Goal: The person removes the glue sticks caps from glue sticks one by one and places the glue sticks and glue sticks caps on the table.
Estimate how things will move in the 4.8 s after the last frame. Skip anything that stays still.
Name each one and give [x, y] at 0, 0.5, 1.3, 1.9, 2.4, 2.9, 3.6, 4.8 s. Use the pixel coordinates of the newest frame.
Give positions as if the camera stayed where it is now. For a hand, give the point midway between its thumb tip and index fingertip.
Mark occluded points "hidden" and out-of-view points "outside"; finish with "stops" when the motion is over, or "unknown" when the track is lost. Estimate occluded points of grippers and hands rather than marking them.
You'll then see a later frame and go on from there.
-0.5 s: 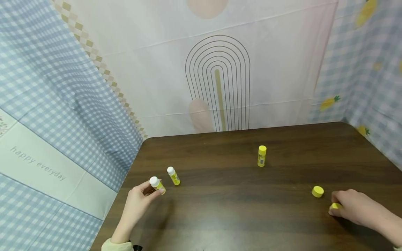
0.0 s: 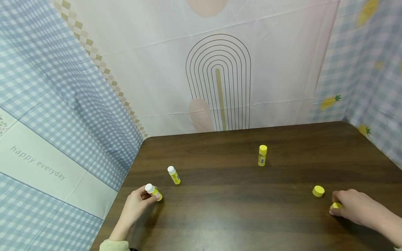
yellow glue stick: [262, 159] [262, 159] [262, 159] [262, 159] [262, 159] [262, 159] [262, 159] [260, 140]
yellow glue stick cap: [263, 149] [263, 149] [263, 149] [263, 149] [263, 149] [263, 149] [263, 149] [259, 128]
left hand: [160, 192] [162, 195] [164, 195] [167, 175] [212, 159] [250, 152] [267, 160] [266, 140]

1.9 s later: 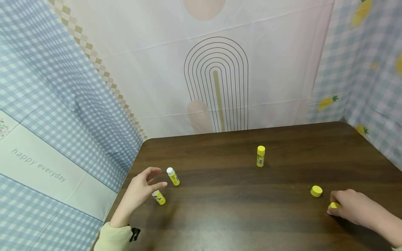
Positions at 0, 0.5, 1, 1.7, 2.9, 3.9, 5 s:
yellow glue stick: [260, 160] [260, 160] [260, 160] [260, 159] [257, 141] [251, 167] [234, 172]
yellow glue stick cap: [261, 150] [261, 150] [261, 150] [261, 149] [257, 129] [253, 155] [246, 170]
left hand: [166, 176] [211, 160] [248, 152] [266, 160] [263, 141] [259, 168] [239, 174]

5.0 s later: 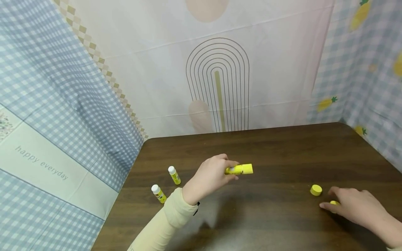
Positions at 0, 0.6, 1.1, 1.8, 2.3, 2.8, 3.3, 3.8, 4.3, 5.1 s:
yellow glue stick: [236, 170] [240, 173] [240, 176] [240, 183] [238, 185] [241, 177] [239, 186] [240, 179] [237, 183] [238, 182]
yellow glue stick cap: [247, 169] [253, 172] [253, 176] [254, 182] [253, 186] [253, 176] [254, 186] [252, 178] [250, 182] [252, 183]
left hand: [240, 172] [243, 174] [243, 179] [244, 187] [243, 191] [240, 176] [243, 191] [236, 176] [239, 186] [240, 185]
right hand: [325, 201] [254, 173] [251, 179] [253, 186] [252, 188] [250, 179] [252, 187] [251, 180] [250, 185] [249, 186]

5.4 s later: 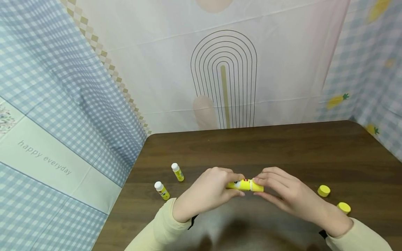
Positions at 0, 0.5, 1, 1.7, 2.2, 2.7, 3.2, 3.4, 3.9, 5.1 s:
yellow glue stick cap: [258, 186] [259, 179] [256, 178] [253, 180] [254, 181] stops
left hand: [246, 189] [246, 182] [243, 180] [242, 184] stops
right hand: [256, 189] [256, 183] [257, 180] [254, 182] stops

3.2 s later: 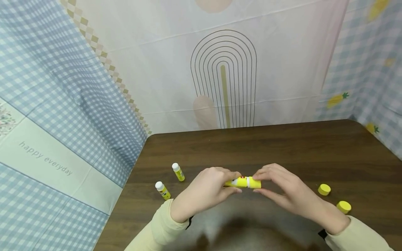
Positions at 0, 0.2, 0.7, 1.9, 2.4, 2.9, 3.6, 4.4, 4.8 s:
yellow glue stick cap: [256, 183] [255, 181] [256, 182] [256, 182] [256, 182] [256, 182] [256, 184] [259, 186] [273, 174]
right hand: [256, 185] [255, 182] [255, 184] [255, 184] [256, 182] [258, 185] [259, 187] [262, 188] [275, 176]

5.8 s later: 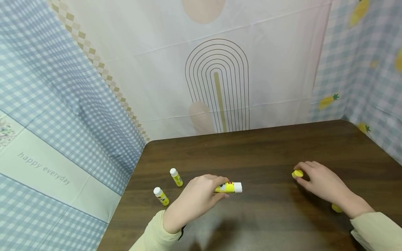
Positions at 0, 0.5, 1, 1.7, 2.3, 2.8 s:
yellow glue stick: [227, 188] [223, 188] [215, 188] [197, 186] [193, 194] [194, 200]
left hand: [230, 191] [226, 191] [220, 189] [204, 187] [199, 196] [200, 201]

